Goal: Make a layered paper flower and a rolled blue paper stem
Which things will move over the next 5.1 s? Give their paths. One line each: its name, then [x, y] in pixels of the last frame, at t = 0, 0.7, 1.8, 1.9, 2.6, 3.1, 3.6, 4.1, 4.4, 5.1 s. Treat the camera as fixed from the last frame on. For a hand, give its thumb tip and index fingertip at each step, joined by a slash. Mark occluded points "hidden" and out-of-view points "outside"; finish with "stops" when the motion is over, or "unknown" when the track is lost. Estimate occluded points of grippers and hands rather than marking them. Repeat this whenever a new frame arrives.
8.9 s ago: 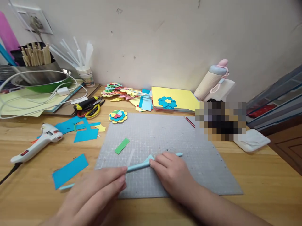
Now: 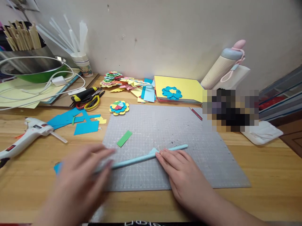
rolled light blue paper stem: [134, 161] [145, 169] [148, 168] [148, 166] [148, 164] [114, 122] [122, 122] [122, 120] [121, 119] [152, 115]
right hand: [171, 168]/[155, 155] [168, 165]/[162, 166] [167, 165]/[159, 166] [165, 165]/[159, 164] [165, 164]/[162, 163] [156, 146]/[155, 145] [152, 153]/[154, 157] [148, 156]/[150, 156] [149, 154]/[151, 157] [160, 134]/[151, 142]

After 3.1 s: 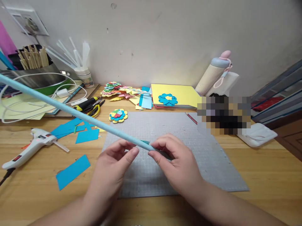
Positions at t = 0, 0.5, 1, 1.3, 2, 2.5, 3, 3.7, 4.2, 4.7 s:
rolled light blue paper stem: [113, 131] [120, 130] [120, 129] [120, 127] [148, 123] [150, 124] [148, 132] [136, 131] [126, 129] [122, 128]
small green paper strip: [124, 145] [124, 145] [124, 145] [124, 145] [124, 145] [127, 144] [136, 147] [146, 143] [146, 146] [145, 143]
left hand: [140, 148]/[138, 147] [143, 151]/[145, 150] [143, 151]/[144, 149] [145, 151]/[146, 153] [127, 135]/[123, 131] [127, 146]/[125, 143] [140, 143]/[135, 143] [142, 144]/[148, 147] [145, 151]/[148, 150] [144, 151]/[141, 148]
right hand: [151, 152]/[150, 151] [148, 159]/[150, 162] [145, 162]/[147, 162] [146, 160]/[148, 163] [155, 141]/[148, 148] [156, 141]/[149, 145] [154, 145]/[148, 153] [148, 154]/[142, 157] [145, 160]/[146, 161] [147, 161]/[147, 163]

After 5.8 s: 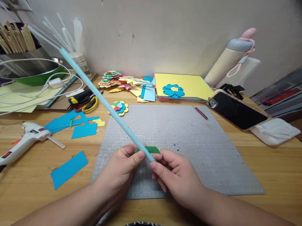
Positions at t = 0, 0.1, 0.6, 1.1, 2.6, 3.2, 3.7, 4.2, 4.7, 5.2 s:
rolled light blue paper stem: [124, 127] [125, 127] [121, 124] [127, 126] [139, 122] [142, 120] [136, 116] [132, 117] [119, 126] [122, 125]
small green paper strip: [150, 150] [149, 151] [148, 147] [147, 150] [147, 142] [146, 141] [145, 138] [145, 138] [147, 139] [147, 141]
left hand: [149, 151]/[152, 151] [149, 151]/[154, 154] [148, 149]/[147, 148] [149, 149]/[152, 155] [147, 145]/[152, 145] [146, 143]/[148, 147] [141, 140]/[144, 141] [142, 141]/[143, 146] [143, 146]/[142, 143] [143, 146]/[145, 144]
right hand: [148, 163]/[150, 168] [147, 162]/[152, 168] [148, 163]/[151, 166] [145, 162]/[152, 165] [151, 148]/[150, 157] [155, 144]/[152, 157] [153, 154]/[157, 155] [153, 150]/[156, 152] [153, 155]/[155, 161] [150, 156]/[152, 162]

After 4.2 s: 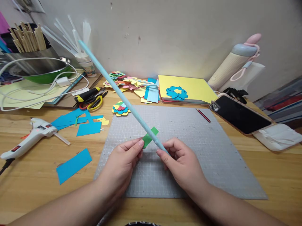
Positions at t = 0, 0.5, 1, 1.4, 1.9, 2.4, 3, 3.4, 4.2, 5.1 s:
rolled light blue paper stem: [137, 117] [124, 125] [127, 124] [133, 119] [144, 121] [137, 116] [127, 124] [125, 122] [129, 121] [151, 121]
small green paper strip: [150, 137] [152, 138] [152, 140] [148, 136] [149, 137] [149, 137] [157, 138] [158, 142] [154, 141] [142, 134]
left hand: [147, 141]/[147, 146] [148, 145]/[147, 142] [147, 145]/[149, 144] [145, 140]/[145, 140] [144, 141]/[145, 139] [149, 144]/[148, 140] [152, 147]/[152, 144] [152, 150]/[153, 147] [153, 148]/[150, 150] [142, 137]/[141, 133]
right hand: [156, 149]/[159, 152] [157, 155]/[158, 161] [153, 155]/[155, 162] [156, 151]/[154, 157] [158, 147]/[153, 153] [156, 150]/[152, 156] [153, 155]/[156, 154] [154, 157]/[152, 158] [152, 159]/[156, 160] [162, 141]/[156, 151]

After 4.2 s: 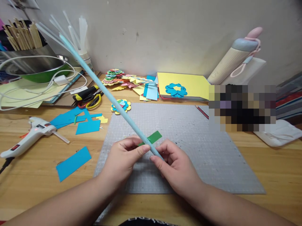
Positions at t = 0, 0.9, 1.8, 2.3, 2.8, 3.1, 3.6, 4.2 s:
rolled light blue paper stem: [127, 119] [150, 118] [131, 125] [122, 122] [138, 123] [131, 123] [134, 121] [134, 124]
small green paper strip: [152, 138] [140, 131] [130, 132] stops
left hand: [151, 145]/[149, 147] [141, 135]/[140, 131] [152, 151]/[155, 150] [150, 150]/[148, 149] [148, 144]/[153, 138] [150, 145]/[152, 147] [150, 148]/[153, 140] [151, 149]/[153, 151]
right hand: [150, 156]/[155, 157] [161, 139]/[154, 148] [157, 153]/[149, 170] [151, 161]/[150, 159] [155, 149]/[148, 160] [152, 156]/[152, 163] [151, 159]/[148, 165] [152, 163]/[147, 173]

